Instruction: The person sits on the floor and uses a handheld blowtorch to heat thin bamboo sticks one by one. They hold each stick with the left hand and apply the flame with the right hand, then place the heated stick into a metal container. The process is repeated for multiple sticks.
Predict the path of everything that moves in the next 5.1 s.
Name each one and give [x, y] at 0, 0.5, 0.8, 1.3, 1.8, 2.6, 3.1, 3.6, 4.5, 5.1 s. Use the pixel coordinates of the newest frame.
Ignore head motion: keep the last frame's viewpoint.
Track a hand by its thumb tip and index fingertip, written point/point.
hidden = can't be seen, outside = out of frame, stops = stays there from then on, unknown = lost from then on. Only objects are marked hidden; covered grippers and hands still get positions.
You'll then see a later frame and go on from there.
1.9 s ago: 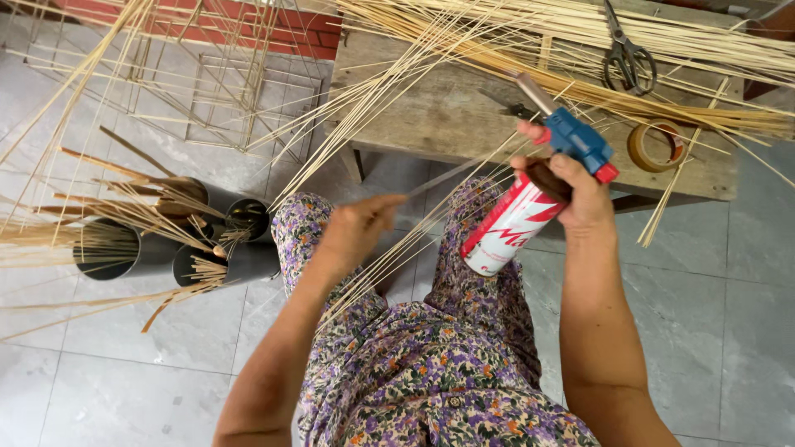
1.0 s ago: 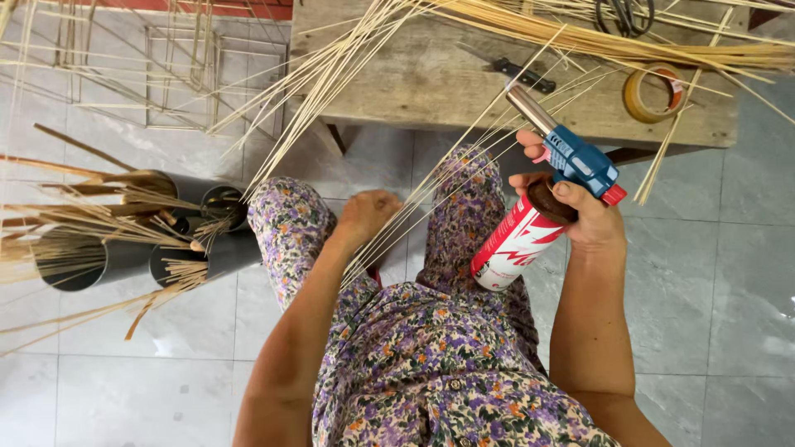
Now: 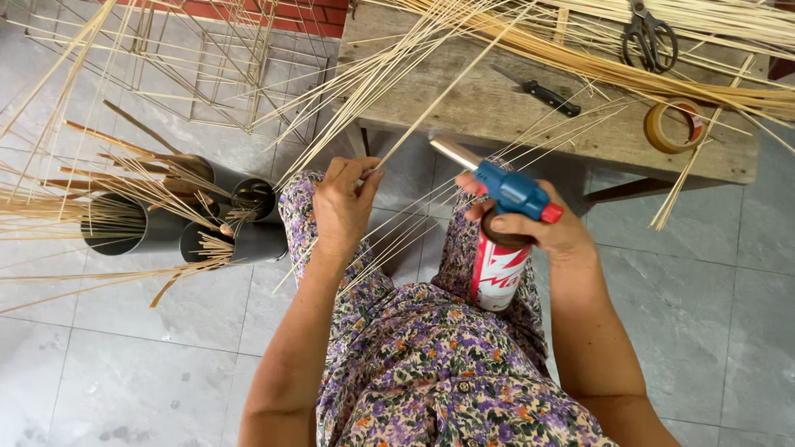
blue blowtorch on red and white gas can: [506, 233] [526, 195] [543, 180] [531, 193] [538, 199] [600, 132] [579, 157] [537, 185] [590, 130] [619, 99]
thin pale bamboo stick: [404, 139] [398, 154] [399, 158] [397, 155] [398, 161] [400, 166] [399, 166] [396, 145] [398, 161] [403, 163]
left hand: [381, 172]/[375, 161] [369, 194]/[365, 182] [364, 204]/[358, 192] [363, 202]/[357, 191] [366, 205]/[359, 193] [366, 210]/[361, 198] [367, 208]/[363, 196] [374, 177]/[372, 165] [369, 200]/[366, 186] [369, 202]/[366, 189]
right hand: [498, 226]/[480, 177] [524, 178]/[514, 129] [546, 161]/[536, 114] [526, 178]/[511, 130] [532, 186]/[514, 144] [619, 96]/[607, 69] [583, 133]/[570, 96] [530, 173]/[511, 135] [597, 106]/[588, 65] [633, 64]/[620, 39]

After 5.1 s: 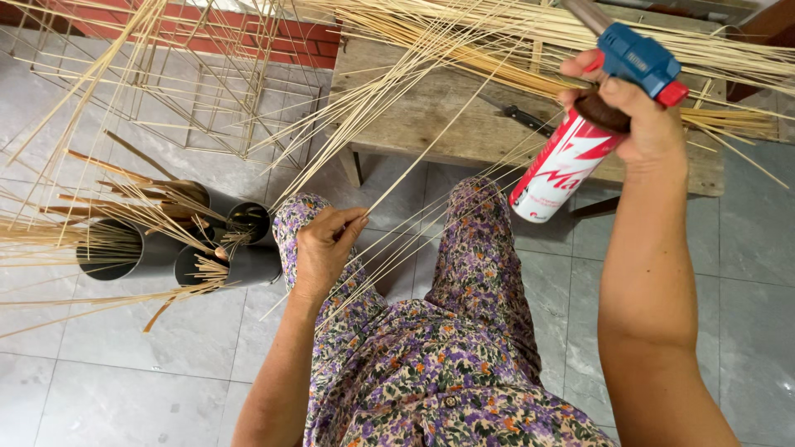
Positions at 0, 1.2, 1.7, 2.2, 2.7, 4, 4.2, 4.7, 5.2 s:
blue blowtorch on red and white gas can: [598, 119] [492, 234] [487, 237] [484, 237] [485, 219] [489, 230] [482, 251] [543, 173] [541, 178]
thin pale bamboo stick: [397, 183] [390, 158] [391, 163] [395, 174] [363, 136] [380, 185] [375, 191] [379, 200] [381, 198]
left hand: [365, 221]/[363, 208] [376, 184]/[377, 172] [378, 183]/[382, 180] [383, 184]/[391, 181] [364, 146]/[354, 122] [375, 198]/[376, 188] [373, 198]/[375, 189] [375, 212]/[377, 202] [373, 218]/[372, 203]
right hand: [608, 87]/[595, 65] [479, 227]/[459, 187] [474, 230]/[454, 192] [471, 231]/[451, 191] [488, 200]/[470, 158] [484, 218]/[470, 170] [470, 247]/[455, 201] [546, 149]/[541, 106] [544, 152]/[540, 111]

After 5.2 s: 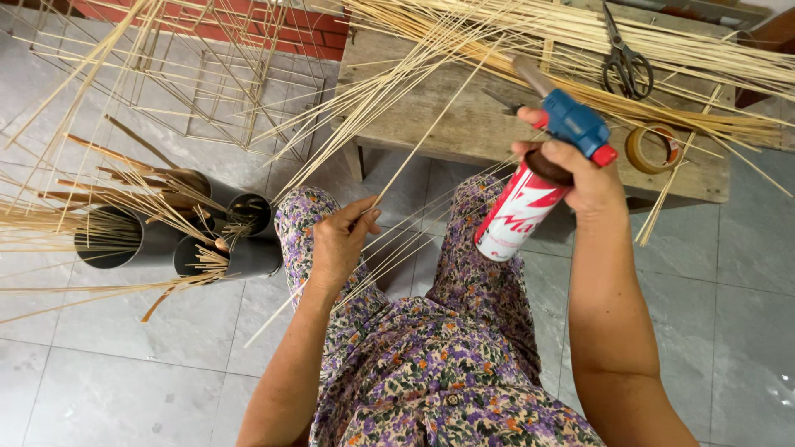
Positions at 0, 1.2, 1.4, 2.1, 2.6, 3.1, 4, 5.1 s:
blue blowtorch on red and white gas can: [545, 176] [492, 240] [495, 233] [538, 183] [546, 175] [496, 218] [557, 223] [539, 232]
thin pale bamboo stick: [383, 192] [395, 175] [390, 173] [386, 183] [388, 185] [425, 192] hidden hidden
left hand: [375, 213]/[374, 198] [374, 201]/[370, 189] [369, 201]/[366, 189] [368, 207]/[365, 195] [369, 211]/[367, 199] [410, 211]/[408, 197] [411, 147]/[407, 149] [353, 209]/[353, 204]
right hand: [549, 150]/[546, 109] [479, 238]/[459, 195] [484, 230]/[465, 191] [540, 161]/[527, 121] [549, 148]/[541, 115] [496, 204]/[475, 157] [569, 207]/[551, 158] [547, 216]/[533, 175]

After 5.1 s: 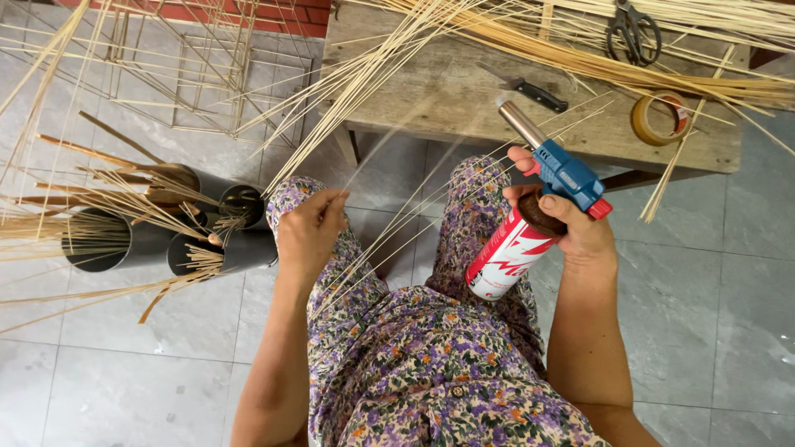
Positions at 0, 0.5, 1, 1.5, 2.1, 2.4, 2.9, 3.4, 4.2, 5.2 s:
blue blowtorch on red and white gas can: [538, 220] [495, 239] [518, 207] [565, 161] [586, 154] [595, 142] [646, 89] [553, 191] [548, 185] [569, 156]
thin pale bamboo stick: [376, 148] [384, 154] [391, 164] [413, 159] [411, 156] [411, 155] [409, 157] [399, 158] [401, 163] [391, 161]
left hand: [345, 201]/[345, 195] [351, 218]/[355, 207] [351, 227]/[354, 213] [348, 238]/[353, 224] [342, 242]/[346, 228] [340, 242]/[345, 228] [339, 243]/[345, 229] [337, 235]/[339, 223] stops
right hand: [545, 203]/[531, 161] [484, 240]/[461, 192] [514, 197]/[500, 143] [568, 141]/[560, 89] [593, 133]/[586, 82] [605, 120]/[594, 75] [674, 49]/[660, 33] [553, 178]/[534, 125] [545, 171]/[529, 119] [570, 136]/[558, 97]

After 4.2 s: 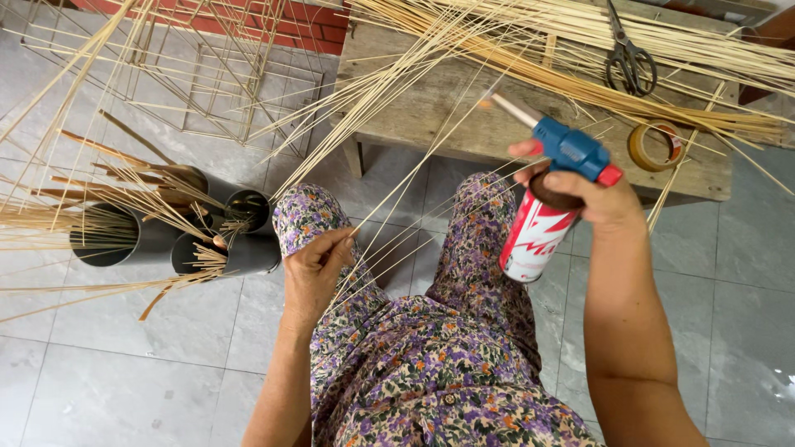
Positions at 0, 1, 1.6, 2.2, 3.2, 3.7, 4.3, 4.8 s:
blue blowtorch on red and white gas can: [553, 196] [573, 170] [475, 227] [496, 207] [529, 197] [534, 190] [528, 218] [535, 218]
thin pale bamboo stick: [411, 171] [401, 169] [268, 188] [300, 232] [385, 185] [389, 183] [392, 171] [411, 176]
left hand: [348, 240]/[350, 229] [345, 239]/[348, 228] [391, 175]/[392, 166] [388, 207]/[388, 192] [380, 195]/[380, 190] [381, 196]/[381, 191] [381, 182]/[386, 176] [413, 176]/[417, 168]
right hand: [550, 183]/[536, 134] [574, 151]/[564, 114] [479, 207]/[459, 163] [503, 188]/[486, 149] [535, 177]/[520, 140] [537, 168]/[522, 130] [527, 212]/[508, 165] [534, 204]/[516, 164]

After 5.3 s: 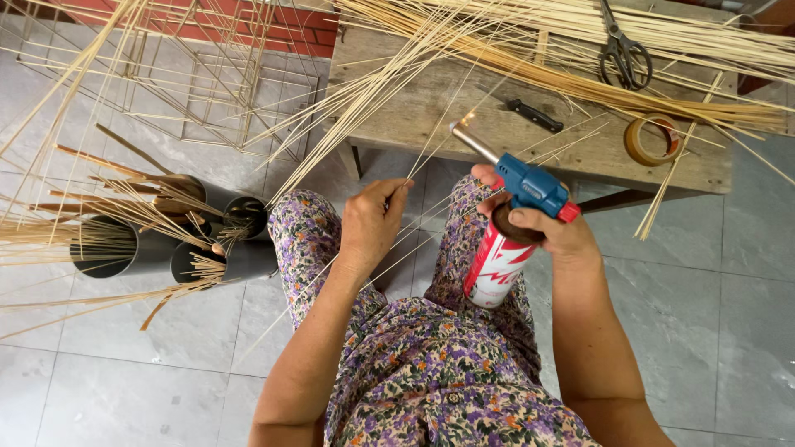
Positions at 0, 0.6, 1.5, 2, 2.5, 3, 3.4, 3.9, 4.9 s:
blue blowtorch on red and white gas can: [515, 227] [510, 168] [536, 181] [524, 199] [508, 243] [529, 221] [526, 223] [571, 194] [537, 217]
thin pale bamboo stick: [420, 156] [420, 156] [420, 156] [411, 152] [427, 151] [429, 159] [433, 160] [435, 161] [417, 161]
left hand: [404, 188]/[406, 180] [410, 193]/[415, 184] [410, 109]/[399, 80] [393, 185]/[394, 177] [392, 176]/[393, 163] [392, 183]/[393, 172] stops
right hand: [515, 218]/[502, 167] [513, 144]/[504, 107] [544, 159]/[538, 123] [522, 181]/[515, 143] [491, 238]/[476, 201] [519, 206]/[510, 172] [514, 210]/[500, 175] [569, 172]/[561, 140] [530, 204]/[510, 170]

